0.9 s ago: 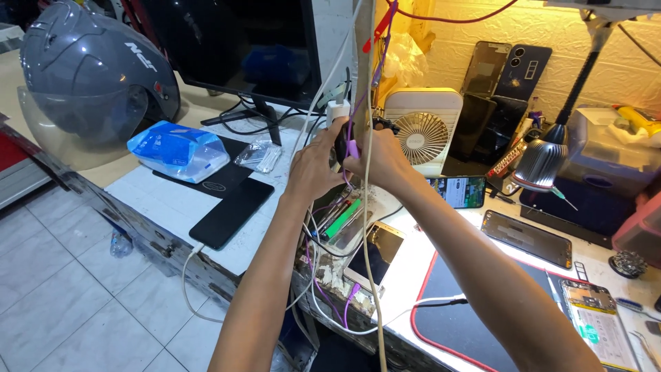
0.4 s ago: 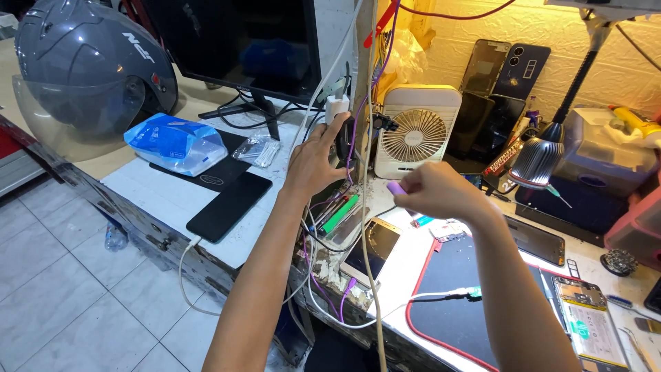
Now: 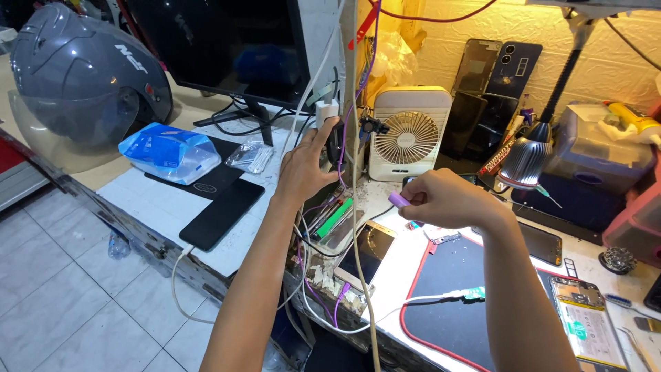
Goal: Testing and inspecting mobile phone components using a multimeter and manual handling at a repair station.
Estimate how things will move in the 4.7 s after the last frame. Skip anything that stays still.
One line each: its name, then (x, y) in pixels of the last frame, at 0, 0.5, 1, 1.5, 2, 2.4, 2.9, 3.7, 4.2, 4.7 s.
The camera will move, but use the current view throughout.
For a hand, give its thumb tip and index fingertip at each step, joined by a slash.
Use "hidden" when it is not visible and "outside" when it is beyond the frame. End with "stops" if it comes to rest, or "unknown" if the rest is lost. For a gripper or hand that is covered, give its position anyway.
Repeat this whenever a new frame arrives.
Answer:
purple plug with black cable: (399, 200) (398, 200) (396, 201) (393, 204) (393, 206) (392, 207) (392, 208) (393, 209) (394, 208) (390, 215)
right hand: (407, 212)/(409, 214) (401, 215)/(402, 216) (399, 215)/(402, 218) (400, 212)/(407, 219) (400, 214)/(403, 219) (399, 216)/(401, 218) (399, 217)/(400, 218) (400, 218)/(401, 220) (400, 218)/(402, 218) (395, 226)/(411, 223)

